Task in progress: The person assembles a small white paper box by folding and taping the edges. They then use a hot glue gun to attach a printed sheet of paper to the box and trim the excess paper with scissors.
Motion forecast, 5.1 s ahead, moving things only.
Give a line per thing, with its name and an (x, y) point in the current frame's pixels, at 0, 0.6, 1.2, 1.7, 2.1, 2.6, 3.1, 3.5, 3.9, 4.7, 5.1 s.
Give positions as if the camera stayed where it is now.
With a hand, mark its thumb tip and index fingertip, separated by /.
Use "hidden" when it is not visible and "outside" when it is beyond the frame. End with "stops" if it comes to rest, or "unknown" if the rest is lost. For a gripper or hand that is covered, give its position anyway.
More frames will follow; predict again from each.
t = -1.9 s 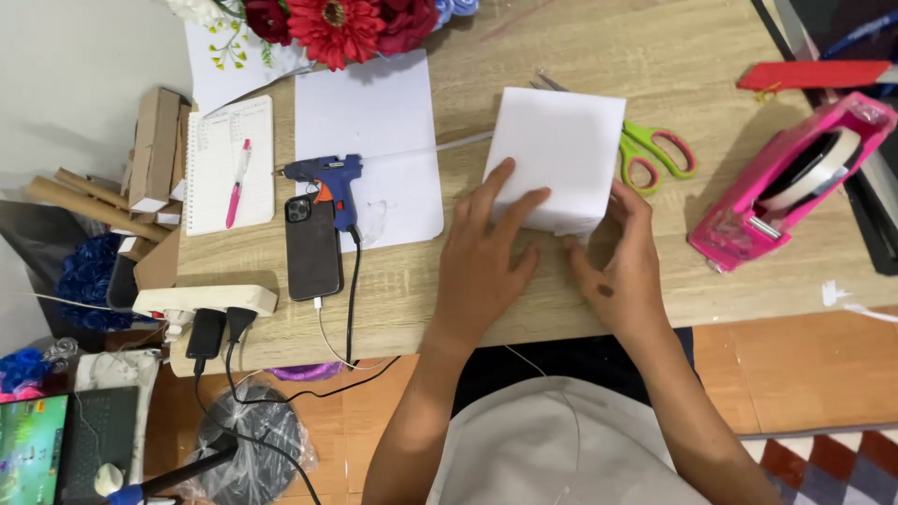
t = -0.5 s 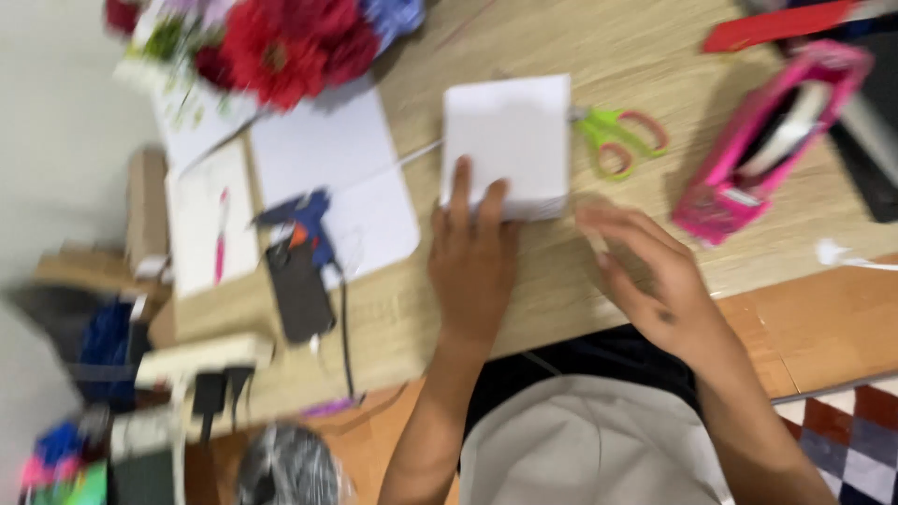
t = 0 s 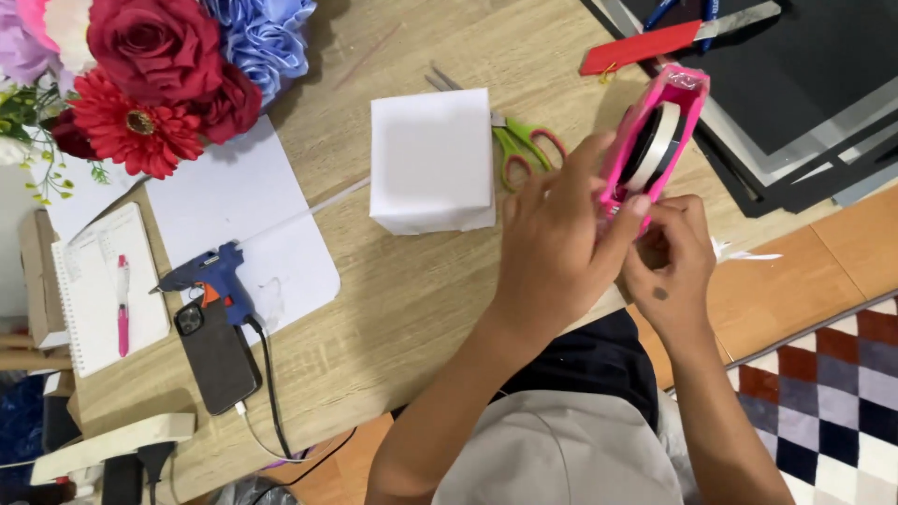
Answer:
white paper box: (432, 160) (432, 160) (432, 160) (432, 160) (432, 160) (435, 221) (428, 261) (427, 263) (427, 263) (440, 253) (448, 247)
piece of clear tape: hidden hidden hidden hidden hidden hidden hidden (480, 321) (503, 349) (525, 282) (530, 274)
left hand: (644, 204)/(611, 140) (627, 223)/(618, 159) (610, 230)/(589, 217) (543, 253)/(545, 255) (414, 276)/(396, 252) (391, 311)/(376, 269) (382, 350)/(378, 312) (455, 378)/(477, 318) (477, 349)/(485, 341) (479, 289)/(486, 227) (491, 271)/(490, 229)
right hand: (626, 227)/(628, 215) (627, 223)/(629, 215) (612, 227)/(626, 215) (609, 229)/(630, 214) (514, 274)/(515, 230) (498, 288)/(514, 212) (521, 277)/(519, 239) (509, 329)/(514, 282) (518, 352)/(541, 351) (545, 290)/(574, 251) (538, 267)/(572, 266)

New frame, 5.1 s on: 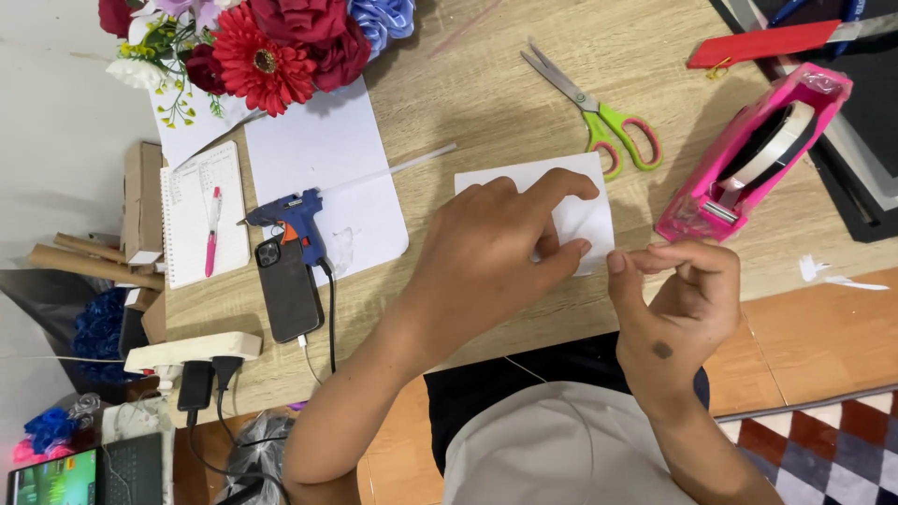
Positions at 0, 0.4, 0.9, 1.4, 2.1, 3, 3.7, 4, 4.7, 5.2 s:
white paper box: (540, 213) (542, 212) (540, 215) (538, 219) (535, 215) (535, 219) (458, 301) (487, 280) (535, 323) (541, 283)
piece of clear tape: (612, 257) (633, 255) (586, 255) (584, 255) hidden hidden hidden hidden hidden hidden
left hand: (579, 244)/(587, 201) (572, 246)/(581, 208) (564, 245)/(560, 213) (562, 246)/(546, 226) (547, 233)/(541, 238) (537, 251)/(500, 231) (458, 334)/(398, 303) (477, 302)/(436, 274) (533, 351)/(485, 308) (547, 319)/(500, 269)
right hand: (621, 251)/(660, 254) (645, 264)/(641, 257) (596, 256)/(597, 257) (593, 259)/(595, 265) (599, 254)/(581, 260) (582, 265)/(571, 252) (518, 330)/(521, 217) (531, 296)/(562, 200) (590, 346)/(615, 247) (587, 305)/(608, 217)

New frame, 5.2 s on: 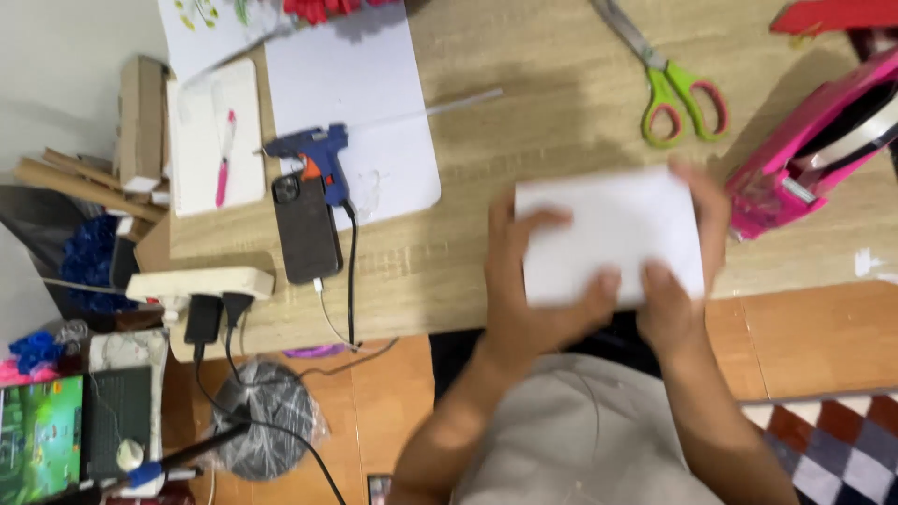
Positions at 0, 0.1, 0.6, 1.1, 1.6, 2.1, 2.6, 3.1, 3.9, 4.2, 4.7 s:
white paper box: (609, 238) (615, 291) (628, 274) (602, 232) (586, 214) (585, 289) (599, 274) (591, 262) (598, 339) (582, 222) (547, 189)
left hand: (616, 276)/(567, 218) (621, 325)/(571, 270) (635, 318)/(571, 247) (603, 269)/(542, 210) (587, 246)/(531, 185) (585, 337)/(529, 268) (604, 337)/(530, 249) (593, 323)/(515, 228) (602, 396)/(520, 284) (582, 268)/(502, 176) (534, 231)/(462, 168)
right hand: (656, 267)/(684, 177) (663, 318)/(681, 225) (680, 314)/(708, 209) (650, 265)/(670, 162) (627, 243)/(647, 136) (630, 319)/(650, 219) (649, 307)/(675, 186) (641, 295)/(662, 183) (627, 375)/(660, 249) (621, 245)/(654, 133) (598, 230)/(620, 155)

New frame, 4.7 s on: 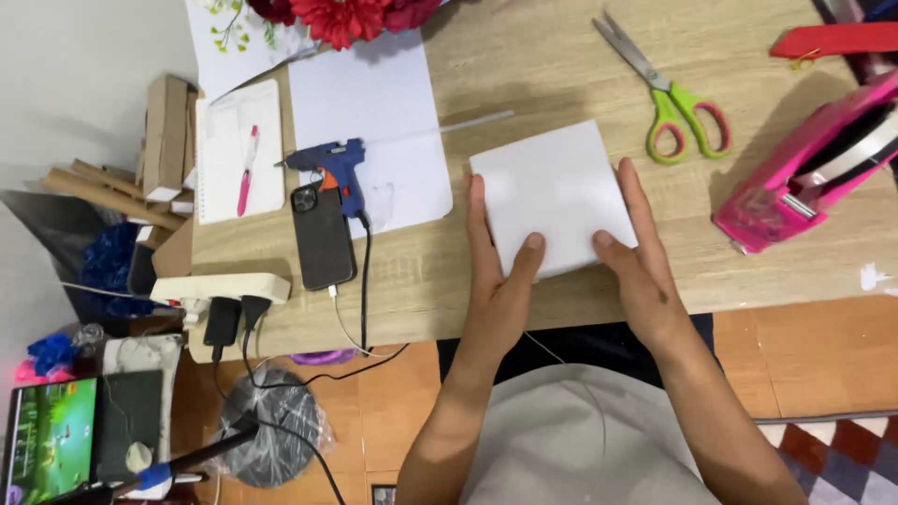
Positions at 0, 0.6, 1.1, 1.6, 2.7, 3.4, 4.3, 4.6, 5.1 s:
white paper box: (553, 199) (579, 206) (638, 281) (654, 247) (584, 285) (584, 289) (583, 242) (583, 147) (586, 189)
left hand: (540, 238)/(474, 180) (526, 234)/(494, 185) (444, 392)/(436, 205) (523, 260)/(527, 173) (534, 272)/(525, 284) (543, 293)/(527, 252) (547, 242)/(530, 205) (546, 137)/(519, 90) (541, 211)/(504, 161)
right hand: (602, 239)/(622, 168) (634, 249)/(658, 182) (649, 318)/(711, 281) (752, 329)/(770, 329) (632, 301)/(640, 236) (645, 291)/(649, 224) (641, 163)/(638, 105) (648, 150)/(649, 90) (643, 241)/(670, 174)

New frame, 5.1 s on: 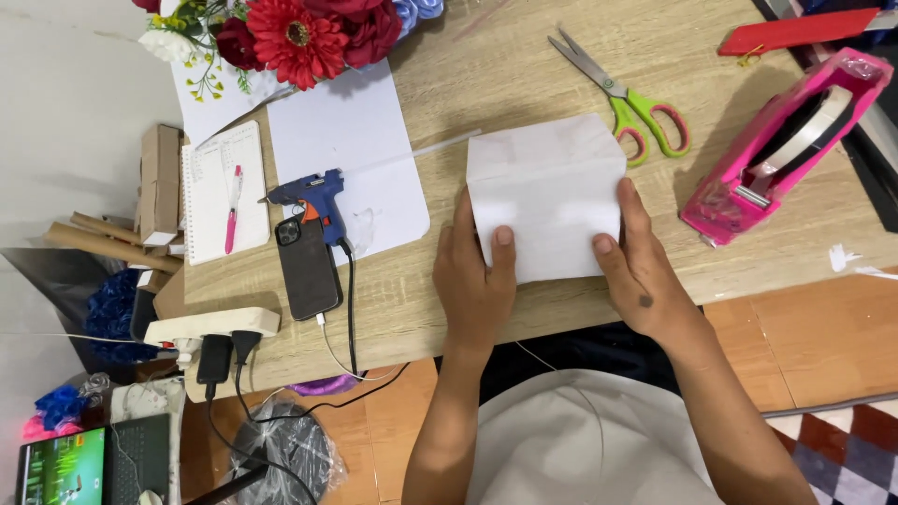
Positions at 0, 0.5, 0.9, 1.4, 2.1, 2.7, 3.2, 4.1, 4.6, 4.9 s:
white paper box: (547, 199) (554, 165) (550, 171) (514, 154) (597, 203) (569, 165) (578, 176) (545, 193) (538, 168) (583, 165)
left hand: (501, 224)/(467, 179) (492, 237)/(469, 182) (502, 236)/(516, 247) (512, 229)/(442, 183) (533, 278)/(519, 256) (548, 258)/(513, 197) (479, 231)/(481, 206) (469, 239)/(465, 211) (453, 234)/(468, 209) (518, 247)/(535, 229)
right hand: (610, 244)/(629, 178) (579, 243)/(660, 149) (608, 239)/(702, 151) (634, 218)/(651, 166) (691, 187)/(657, 150) (650, 201)/(636, 185) (603, 235)/(652, 152) (608, 287)/(650, 176) (625, 280)/(642, 158) (580, 279)/(687, 165)

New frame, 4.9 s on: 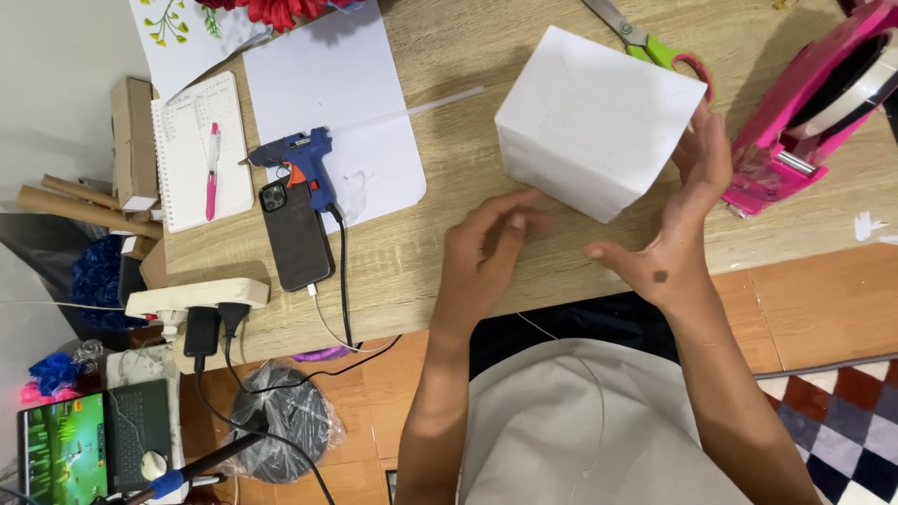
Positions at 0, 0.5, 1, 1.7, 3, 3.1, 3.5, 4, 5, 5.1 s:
white paper box: (596, 123) (613, 114) (614, 144) (558, 154) (644, 158) (634, 177) (575, 191) (594, 73) stops
blue hot glue gun: (302, 153) (302, 153) (302, 153) (302, 153) (302, 153) (302, 153) (302, 153) (302, 153) (291, 126) (289, 128)
left hand: (520, 216)/(539, 197) (492, 206)/(473, 155) (465, 207)/(471, 185) (454, 214)/(454, 160) (452, 223)/(476, 195) (461, 221)/(483, 195) (460, 210)/(456, 161) (469, 208)/(478, 193) (281, 187)/(302, 174) (265, 205)/(307, 190)
right hand: (588, 251)/(716, 123) (681, 202)/(728, 117) (646, 225)/(725, 124) (606, 211)/(654, 132) (712, 174)/(700, 152) (744, 184)/(701, 143) (558, 316)/(670, 159) (588, 220)/(624, 160) (518, 235)/(503, 195) (518, 235)/(501, 200)

